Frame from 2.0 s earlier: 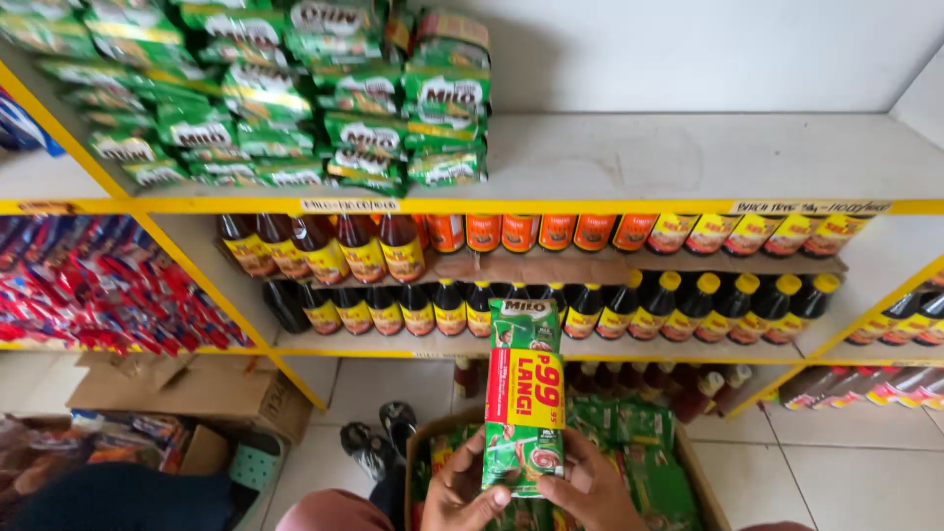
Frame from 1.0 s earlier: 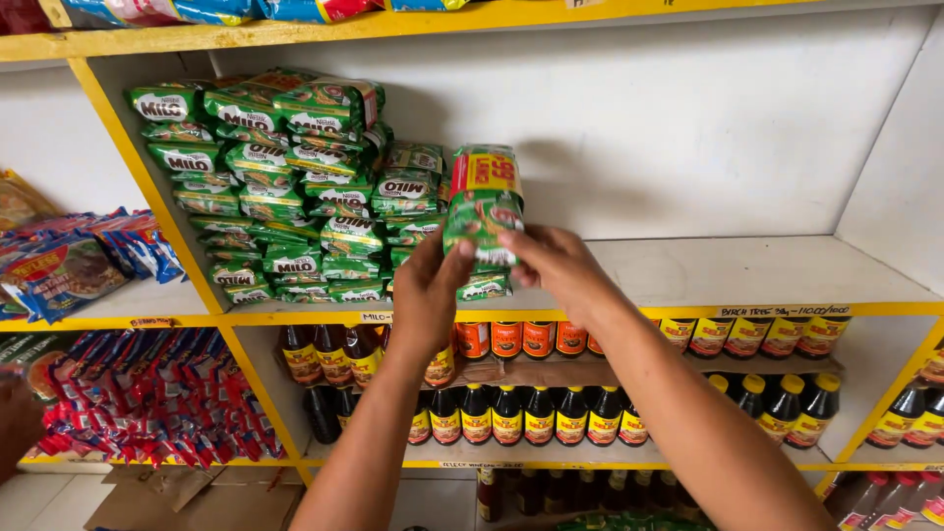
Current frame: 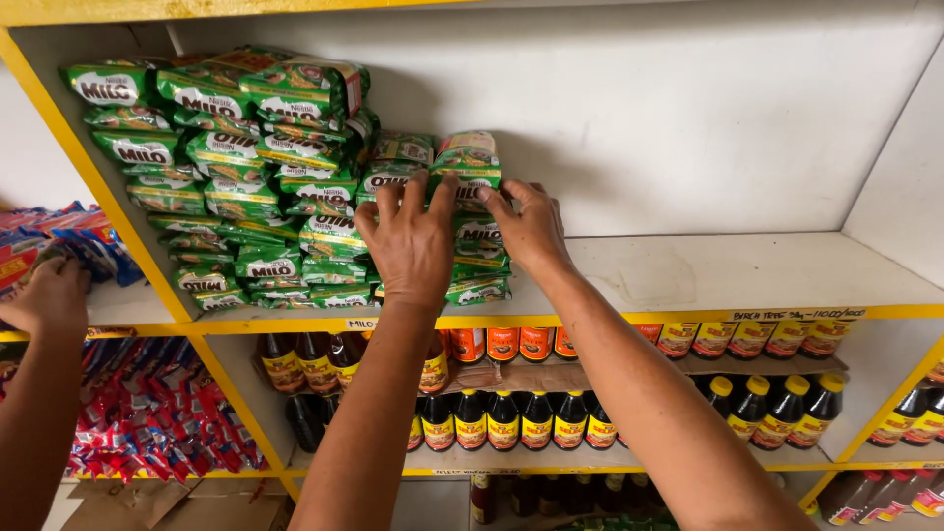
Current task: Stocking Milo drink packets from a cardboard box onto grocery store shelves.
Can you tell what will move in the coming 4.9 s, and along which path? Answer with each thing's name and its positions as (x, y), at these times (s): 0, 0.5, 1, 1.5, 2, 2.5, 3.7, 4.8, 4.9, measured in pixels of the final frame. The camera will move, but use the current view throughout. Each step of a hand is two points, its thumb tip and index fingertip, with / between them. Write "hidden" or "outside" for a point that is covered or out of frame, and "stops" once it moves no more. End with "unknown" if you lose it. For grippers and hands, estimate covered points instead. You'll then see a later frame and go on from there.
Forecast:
left hand: (442, 204)/(449, 176) (463, 267)/(459, 229) (490, 528)/(485, 508) outside outside outside outside outside outside
right hand: (483, 192)/(494, 188) (491, 217)/(505, 193) (577, 484)/(571, 466) outside outside outside outside outside outside

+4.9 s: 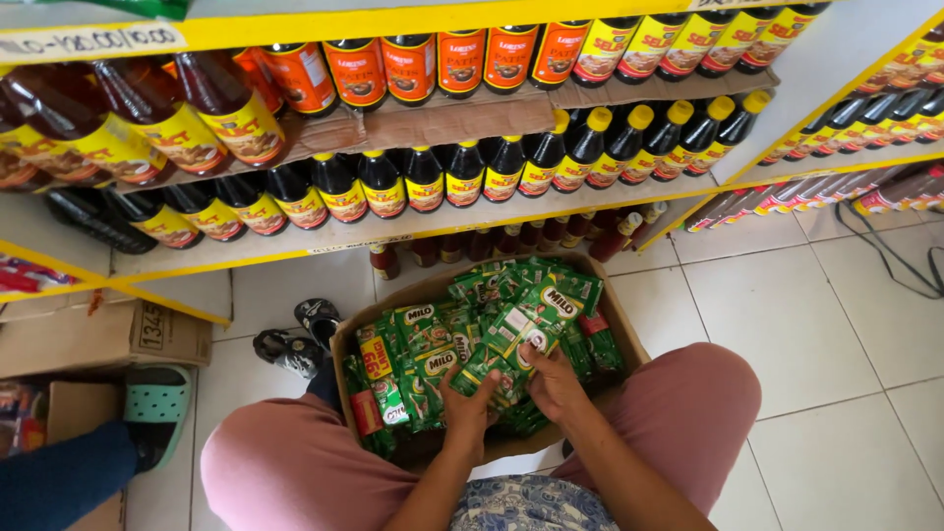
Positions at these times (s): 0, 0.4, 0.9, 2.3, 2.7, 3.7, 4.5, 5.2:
green Milo sachet bundle: (518, 342) (515, 340) (516, 326) (428, 271) (380, 262) outside hidden hidden
left hand: (494, 374)/(461, 367) (494, 378)/(472, 362) (492, 374)/(474, 353) (419, 348)/(392, 315) (386, 344)/(360, 312) (205, 210)/outside unknown
right hand: (526, 347)/(527, 331) (541, 331)/(523, 323) (517, 334)/(519, 312) (451, 315)/(458, 259) (412, 333)/(426, 241) (231, 120)/outside outside unknown

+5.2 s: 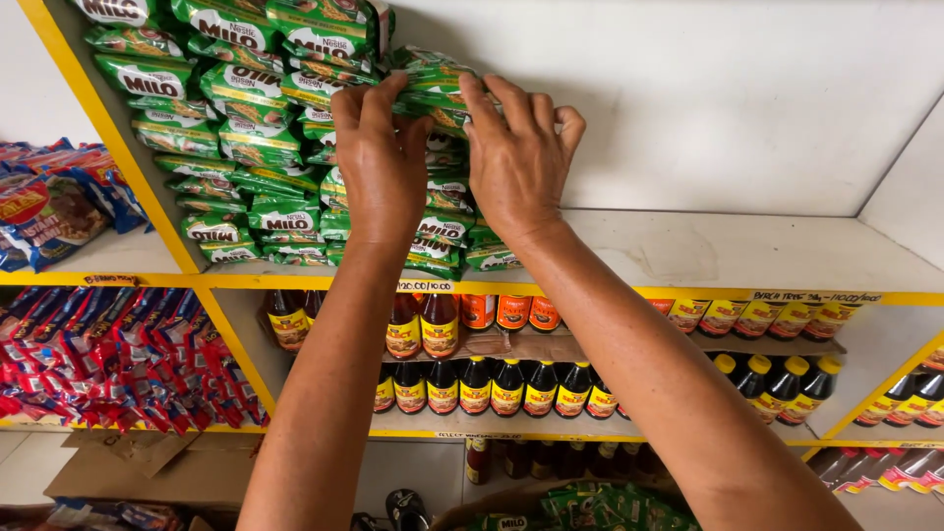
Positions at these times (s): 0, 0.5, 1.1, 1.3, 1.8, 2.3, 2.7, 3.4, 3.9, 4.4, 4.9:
left hand: (419, 123)/(399, 75) (426, 105)/(419, 93) (410, 127)/(407, 103) (410, 140)/(412, 107) (452, 235)/(448, 209) (547, 526)/(544, 509) outside outside outside outside outside
right hand: (472, 129)/(469, 77) (492, 119)/(488, 67) (465, 126)/(458, 88) (467, 139)/(461, 98) (472, 234)/(459, 183) (566, 511)/(554, 492) outside outside outside outside outside

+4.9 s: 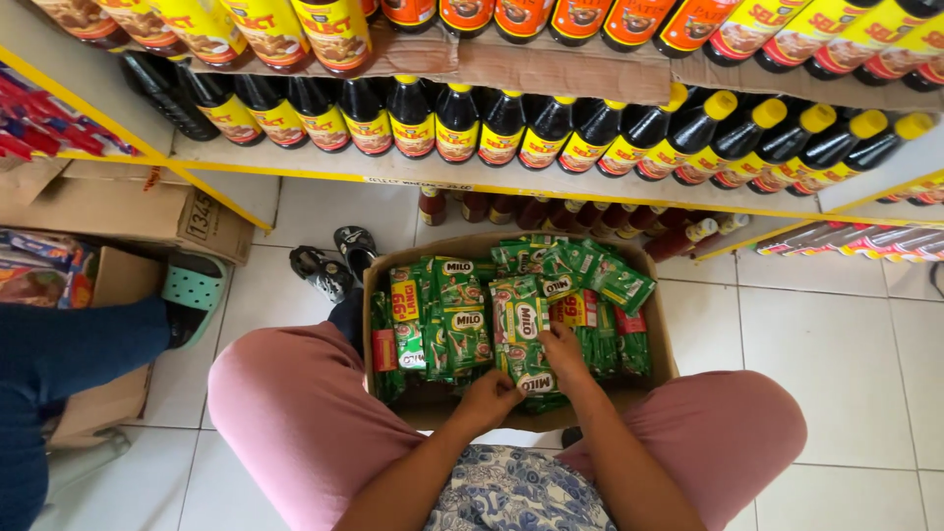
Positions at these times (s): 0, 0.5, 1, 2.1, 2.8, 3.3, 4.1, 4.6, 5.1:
green Milo bundle with Milo logo band: (524, 332) (539, 320) (540, 319) (542, 321) (538, 322) (521, 294) (527, 213) outside hidden
left hand: (522, 392)/(509, 386) (537, 369)/(495, 333) (526, 371)/(508, 338) (520, 375)/(502, 342) (520, 365)/(505, 320) (513, 344)/(495, 297) (510, 361)/(471, 218) (485, 182)/outside unknown
right hand: (540, 334)/(535, 327) (560, 328)/(554, 319) (564, 313)/(543, 302) (543, 325)/(532, 314) (538, 330)/(532, 314) (536, 351)/(537, 318) (568, 317)/(571, 242) (620, 201)/outside unknown

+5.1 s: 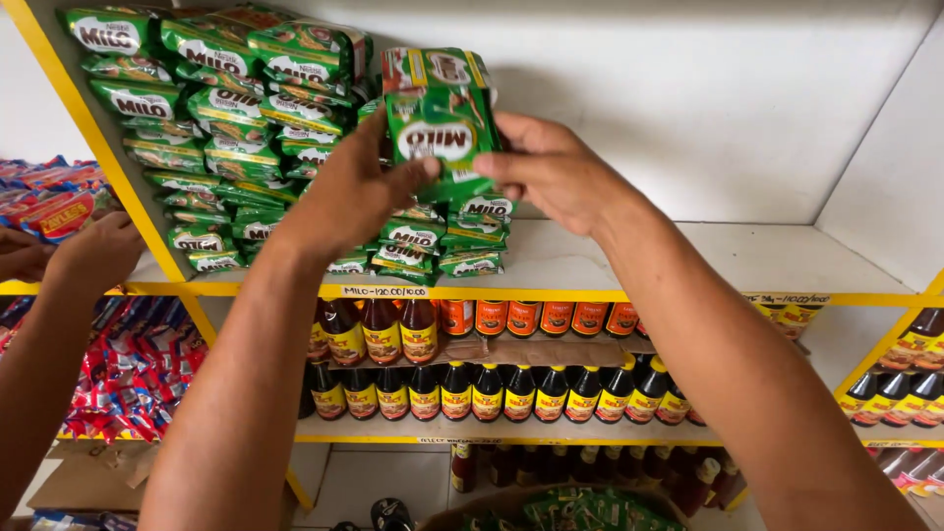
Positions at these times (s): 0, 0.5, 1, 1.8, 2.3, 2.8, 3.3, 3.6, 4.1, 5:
green Milo bundle with Milo logo band: (438, 118) (404, 84) (401, 80) (409, 82) hidden hidden hidden hidden hidden hidden
left hand: (437, 166)/(413, 116) (396, 82)/(397, 97) (395, 69)/(360, 53) (382, 100)/(364, 64) unknown
right hand: (476, 165)/(458, 141) (434, 76)/(432, 94) (427, 67)/(434, 81) (429, 98)/(438, 72) unknown

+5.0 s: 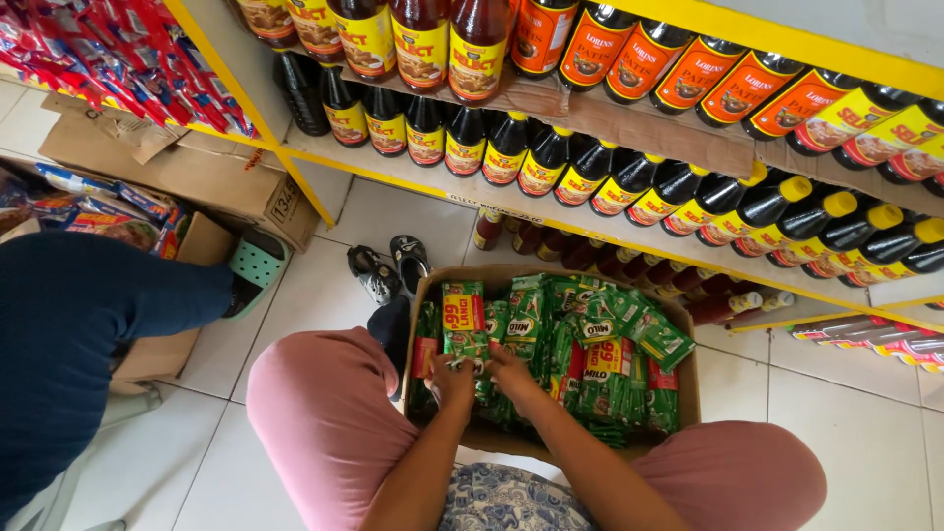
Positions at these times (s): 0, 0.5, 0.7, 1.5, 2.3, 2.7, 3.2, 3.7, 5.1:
Milo bundle with red-yellow promo band: (463, 324) (470, 320) (482, 317) (748, 379) (660, 405) (655, 406) (702, 361) (747, 329) outside
left hand: (472, 360)/(447, 357) (478, 353)/(450, 347) (479, 351)/(451, 336) (546, 357)/(544, 319) (546, 348)/(529, 314) (553, 353)/(536, 324) (559, 408)/(550, 384) (555, 372)/(543, 349) outside
right hand: (486, 362)/(483, 350) (499, 368)/(494, 349) (509, 367)/(504, 344) (561, 407)/(554, 359) (521, 414)/(534, 369) (532, 399)/(541, 366) (591, 356)/(587, 346) (581, 386)/(575, 363) outside

